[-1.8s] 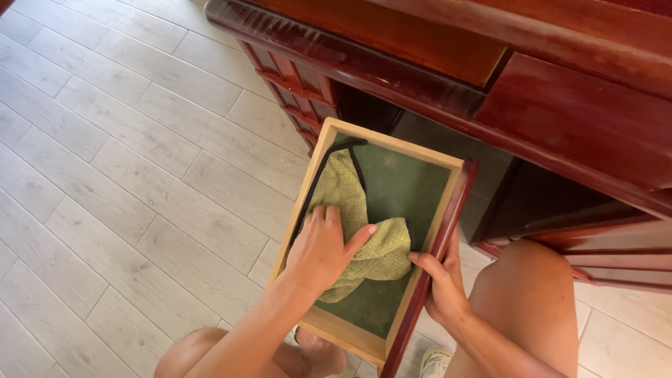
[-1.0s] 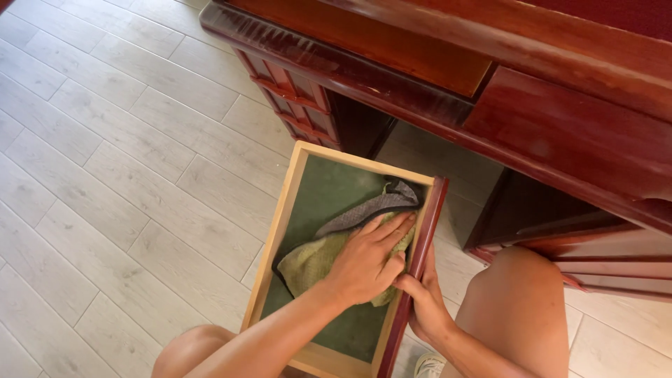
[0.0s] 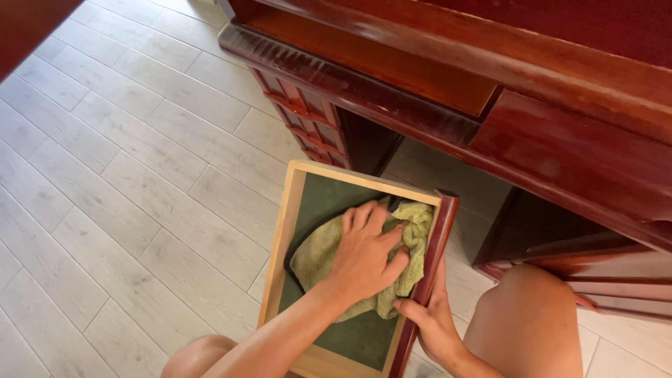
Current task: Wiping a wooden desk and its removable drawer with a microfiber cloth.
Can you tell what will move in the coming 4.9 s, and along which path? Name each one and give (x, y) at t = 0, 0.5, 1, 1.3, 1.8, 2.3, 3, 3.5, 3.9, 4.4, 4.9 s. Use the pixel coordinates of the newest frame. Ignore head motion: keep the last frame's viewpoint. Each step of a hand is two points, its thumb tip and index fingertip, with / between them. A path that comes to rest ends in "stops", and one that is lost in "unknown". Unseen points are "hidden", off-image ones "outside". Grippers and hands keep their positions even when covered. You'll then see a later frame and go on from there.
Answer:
green and gray microfiber cloth: (362, 257) (359, 268) (368, 274) (366, 269) (365, 259) (360, 247) (372, 291) (366, 261) (379, 312) (362, 320) (348, 325)
wooden drawer with green lining: (355, 275) (351, 284) (361, 279) (358, 282) (364, 278) (362, 276) (387, 251) (361, 282) (385, 265) (380, 259) (378, 270)
left hand: (403, 248)/(403, 226) (390, 248)/(392, 216) (396, 263)/(405, 239) (398, 246)/(403, 220) (365, 226)/(368, 207) (390, 227)/(355, 196) (404, 315)/(411, 278) (414, 252)/(393, 209) (400, 342)/(407, 308) (393, 354)/(368, 339) (368, 332)/(339, 338)
right hand: (402, 307)/(424, 242) (406, 304)/(424, 239) (417, 299)/(431, 239) (412, 303)/(428, 236) (419, 294)/(427, 237) (412, 295)/(432, 232) (433, 282)/(458, 227) (415, 292)/(430, 236) (439, 269)/(444, 234) (438, 268)/(447, 229) (423, 280)/(452, 225)

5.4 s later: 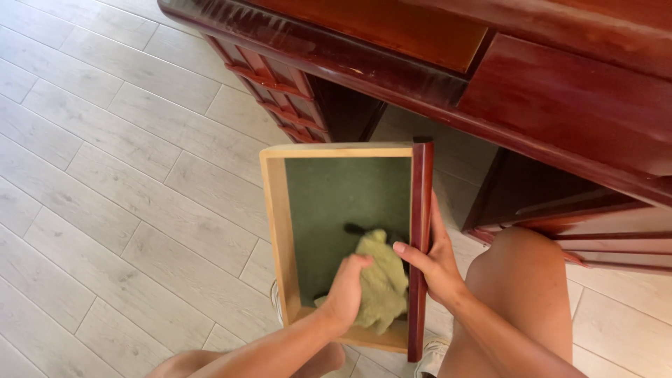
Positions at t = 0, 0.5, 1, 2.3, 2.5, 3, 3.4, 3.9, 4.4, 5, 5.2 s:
green and gray microfiber cloth: (376, 281) (374, 243) (378, 314) (338, 273) (351, 295) (377, 286) (350, 250) (386, 284) (341, 272) (382, 286) (379, 282)
wooden drawer with green lining: (352, 244) (345, 259) (360, 239) (372, 231) (365, 243) (345, 237) (330, 266) (355, 247) stops
left hand: (360, 259)/(377, 262) (376, 225)/(392, 225) (400, 325)/(374, 326) (350, 281)/(324, 287) (354, 295)/(338, 301) (365, 280)/(374, 281) (332, 225)/(350, 220) (388, 304)/(386, 299) (341, 257)/(331, 271) (359, 257)/(364, 219) (359, 236)/(361, 224)
right hand: (398, 251)/(423, 193) (398, 247)/(416, 202) (419, 228)/(428, 188) (415, 234)/(443, 183) (409, 242)/(437, 185) (386, 261)/(424, 196) (369, 274)/(399, 208) (409, 231)/(423, 195) (410, 228)/(428, 193) (401, 237)/(423, 195) (400, 233)/(423, 194)

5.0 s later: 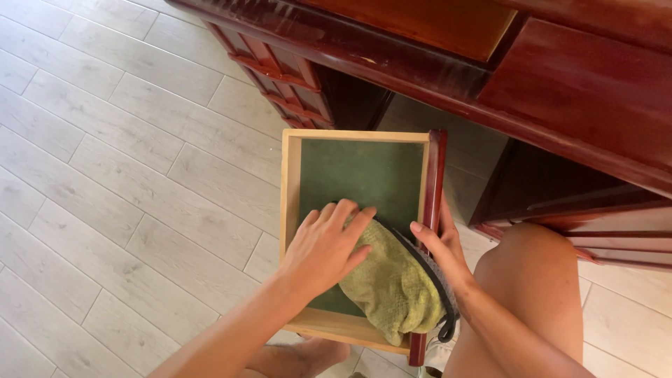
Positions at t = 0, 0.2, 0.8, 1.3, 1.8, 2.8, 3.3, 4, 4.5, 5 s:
green and gray microfiber cloth: (388, 278) (385, 274) (363, 233) (350, 209) (358, 235) (272, 152) (211, 12) (356, 58) (231, 38) (231, 39)
wooden drawer with green lining: (359, 238) (359, 239) (342, 249) (351, 242) (353, 244) (358, 226) (348, 221) (354, 217) (360, 215) (359, 213)
left hand: (365, 248)/(372, 210) (366, 227)/(367, 215) (382, 222)/(378, 181) (348, 187)/(317, 150) (383, 259)/(402, 208) (261, 108)/(256, 74) outside (387, 86)/(380, 28) outside outside
right hand: (408, 229)/(431, 187) (408, 225)/(432, 186) (394, 248)/(423, 191) (396, 245)/(429, 188) (407, 238)/(434, 189) (410, 220)/(430, 175) (403, 224)/(422, 178) (417, 221)/(425, 185) (419, 221)/(433, 180) (423, 220)/(431, 182)

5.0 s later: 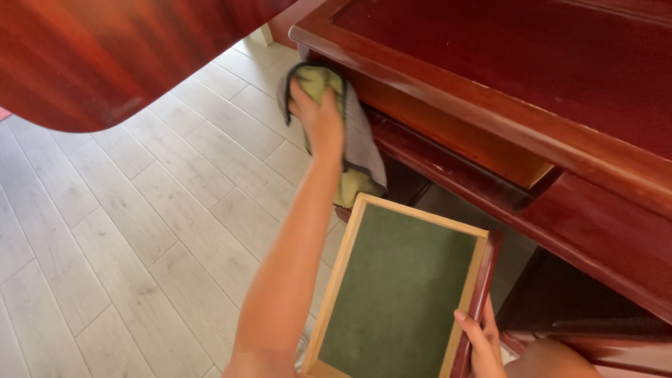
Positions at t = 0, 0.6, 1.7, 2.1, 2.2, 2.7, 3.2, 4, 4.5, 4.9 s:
green and gray microfiber cloth: (336, 131) (335, 118) (470, 92) (409, 44) (421, 49) (454, 108) (507, 153) (382, 109) (421, 130) (332, 87)
wooden drawer with green lining: (399, 294) (401, 288) (405, 273) (396, 271) (394, 273) (398, 280) (395, 281) (395, 285) (399, 279) (396, 269)
left hand: (327, 91)/(295, 77) (323, 78)/(306, 61) (585, 75)/(586, 34) outside outside (536, 86)/(521, 48) (601, 196)/(613, 134) (396, 62)/(389, 25) (437, 73)/(420, 40) (349, 8)/(337, 14)
right hand: (462, 319)/(472, 284) (463, 313)/(471, 280) (454, 313)/(471, 278) (444, 311)/(466, 276) (442, 310)/(463, 274) (451, 307)/(469, 276) (448, 308)/(462, 278) (452, 307)/(468, 278) (452, 313)/(464, 277) (446, 308)/(464, 272)

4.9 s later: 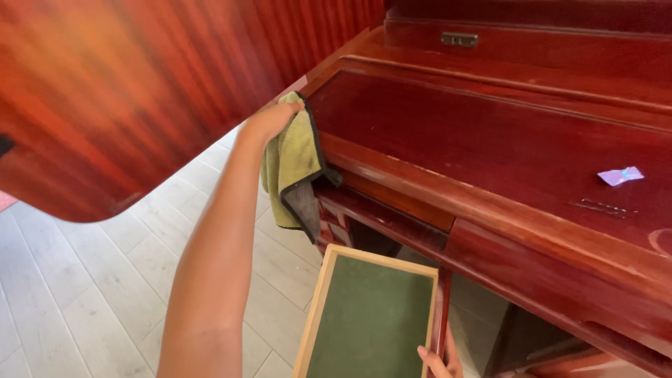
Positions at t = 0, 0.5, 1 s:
green and gray microfiber cloth: (294, 163) (314, 122) (333, 150)
left hand: (300, 105)/(293, 108) (361, 82)/(350, 66) (392, 151)/(401, 132)

